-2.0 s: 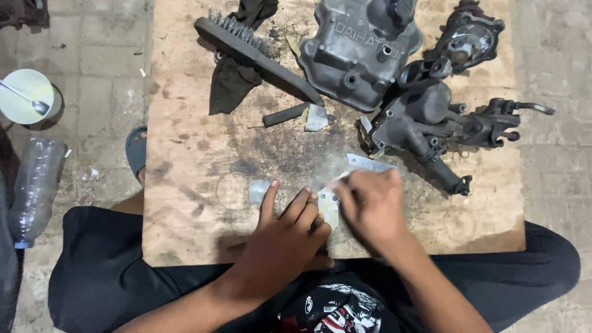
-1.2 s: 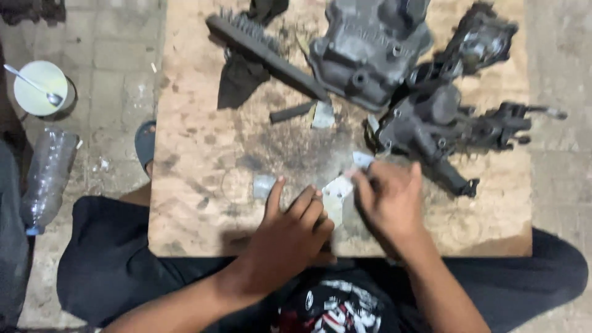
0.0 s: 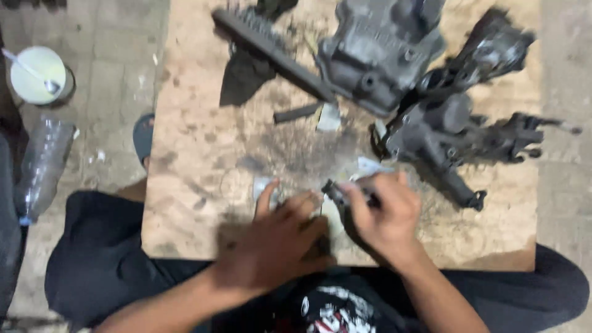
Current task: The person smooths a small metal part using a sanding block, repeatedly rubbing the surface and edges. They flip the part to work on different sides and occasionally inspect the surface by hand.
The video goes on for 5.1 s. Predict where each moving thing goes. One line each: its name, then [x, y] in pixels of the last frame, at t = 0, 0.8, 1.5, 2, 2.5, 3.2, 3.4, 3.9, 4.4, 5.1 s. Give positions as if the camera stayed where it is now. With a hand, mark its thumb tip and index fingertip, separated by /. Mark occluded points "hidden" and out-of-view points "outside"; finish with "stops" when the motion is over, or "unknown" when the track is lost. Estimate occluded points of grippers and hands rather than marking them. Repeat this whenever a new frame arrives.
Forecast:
flat angled metal plate with holes: [331, 213] [342, 184] [335, 186] hidden hidden [334, 192] [335, 191] [337, 201] [333, 194] [328, 187]
folded gray sandpaper piece: [340, 194] [324, 216] [321, 209] [317, 204] [323, 196] [351, 199] [347, 201] [409, 171] [353, 196] [342, 198]
left hand: [329, 262]/[322, 225] [312, 209]/[336, 198] [313, 217]/[308, 206] [303, 202]/[296, 202] [302, 204]/[304, 191] [322, 225]/[321, 223] [326, 225]/[326, 221] [339, 265]/[319, 203] [329, 243]/[317, 207] [312, 239]/[311, 224]
right hand: [347, 184]/[359, 196] [334, 218]/[337, 209] [334, 211]/[337, 207] [322, 220]/[332, 185] [328, 209]/[333, 187] [354, 192]/[354, 177] [352, 198]/[349, 183] [407, 182]/[415, 169] [354, 212]/[346, 194] [333, 222]/[333, 211]

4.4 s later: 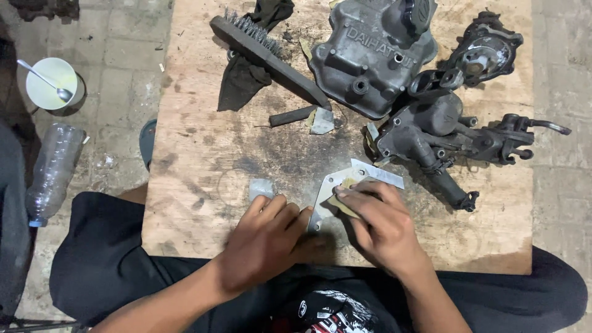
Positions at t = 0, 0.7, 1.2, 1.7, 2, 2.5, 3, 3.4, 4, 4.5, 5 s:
flat angled metal plate with holes: [327, 196] [323, 190] [323, 193] [322, 192] [322, 194] [326, 179] [327, 197] [331, 196] [330, 198] [326, 202] [326, 202]
folded gray sandpaper piece: [348, 198] [336, 200] [348, 171] [343, 184] [342, 174] [325, 194] [351, 178] [367, 182] [361, 184] [338, 191] [340, 183]
left hand: [323, 244]/[312, 209] [307, 240]/[305, 226] [312, 241]/[306, 228] [311, 243]/[306, 229] [311, 240]/[307, 227] [311, 242]/[306, 231] [311, 248]/[307, 228] [323, 238]/[306, 222] [319, 237]/[305, 236] [321, 241]/[310, 234] [322, 246]/[309, 238]
right hand: [349, 215]/[341, 197] [328, 224]/[327, 213] [358, 186]/[348, 190] [346, 201]/[333, 188] [349, 191]/[338, 169] [333, 214]/[335, 219] [351, 200]/[361, 199] [361, 184]/[362, 169] [352, 184]/[356, 177] [342, 192]/[338, 191] [346, 191]/[342, 201]

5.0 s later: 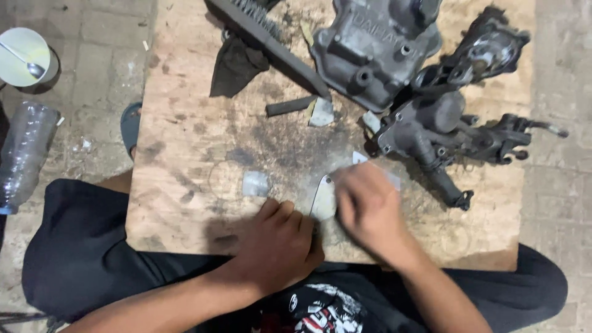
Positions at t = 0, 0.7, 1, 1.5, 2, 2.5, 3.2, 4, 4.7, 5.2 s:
folded gray sandpaper piece: [340, 178] [347, 172] [350, 175] [345, 185] [346, 186] [341, 184] [334, 189] [336, 188] [338, 175] [344, 172]
right hand: [346, 186]/[342, 196] [353, 174]/[349, 174] [355, 179]/[352, 181] [352, 192]/[348, 183] [352, 193]/[348, 183] [345, 191]/[338, 183] [345, 190]/[336, 193] [337, 192]/[332, 182] [344, 176]/[338, 167] [349, 174]/[344, 162]

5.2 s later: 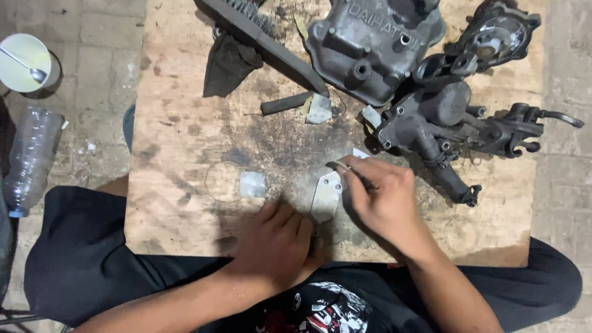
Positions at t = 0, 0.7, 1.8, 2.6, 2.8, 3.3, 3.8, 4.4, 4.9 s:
flat angled metal plate with holes: [327, 196] [325, 198] [325, 200] [326, 198] [329, 199] [338, 184] [338, 178] [339, 179] [333, 177]
folded gray sandpaper piece: [344, 170] [342, 179] [342, 182] [354, 173] [366, 172] [376, 181] [393, 184] [386, 188] [386, 194]
left hand: [322, 243]/[307, 228] [322, 247]/[308, 226] [320, 247]/[308, 232] [318, 246]/[307, 231] [318, 245]/[306, 235] [341, 241]/[331, 204] [341, 219]/[347, 171] [344, 221]/[348, 184] [337, 212]/[340, 176]
right hand: [348, 172]/[344, 160] [349, 182]/[344, 196] [343, 186]/[341, 176] [362, 182]/[351, 166] [373, 178]/[365, 165] [377, 187]/[377, 175] [391, 178]/[392, 162] [381, 181]/[381, 168] [384, 188]/[383, 178]

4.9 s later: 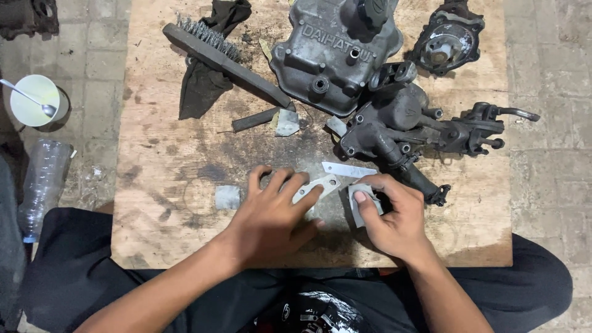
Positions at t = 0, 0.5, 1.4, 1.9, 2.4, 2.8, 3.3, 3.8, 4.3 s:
flat angled metal plate with holes: [313, 190] [313, 203] [314, 208] [311, 219] [315, 215] [312, 217] [312, 217] [317, 213] [317, 214]
folded gray sandpaper piece: [363, 203] [355, 198] [340, 191] [335, 212] [333, 213] [328, 197] [324, 202] [337, 196] [331, 192]
left hand: [319, 223]/[320, 188] [324, 213]/[309, 184] [314, 231]/[316, 210] [311, 238]/[311, 225] [313, 237]/[318, 221] [314, 238]/[316, 219] [311, 239]/[315, 218] [312, 238]/[308, 227] [314, 236]/[307, 232]
right hand: [361, 197]/[358, 187] [352, 188]/[356, 167] [337, 193]/[335, 183] [334, 219]/[316, 204] [329, 223]/[312, 206] [336, 199]/[319, 187] [335, 205]/[321, 189] [332, 196]/[326, 188] [328, 196]/[334, 196]

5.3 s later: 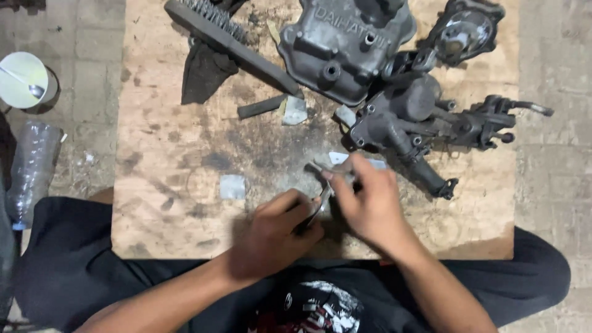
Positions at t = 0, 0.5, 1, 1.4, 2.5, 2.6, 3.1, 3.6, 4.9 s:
flat angled metal plate with holes: [320, 203] [319, 201] [319, 198] [321, 195] [318, 199] [319, 198] [325, 200] [319, 199] [340, 198]
folded gray sandpaper piece: [331, 173] [333, 170] [345, 158] [348, 249] [359, 228] [358, 240] [381, 195] [341, 195] [350, 199]
right hand: [333, 177]/[333, 180] [336, 175]/[338, 179] [349, 161]/[356, 167] [354, 254]/[316, 206] [352, 230]/[331, 177] [351, 248]/[325, 192] [385, 193]/[385, 190] [341, 203]/[336, 170] [340, 205]/[344, 182]

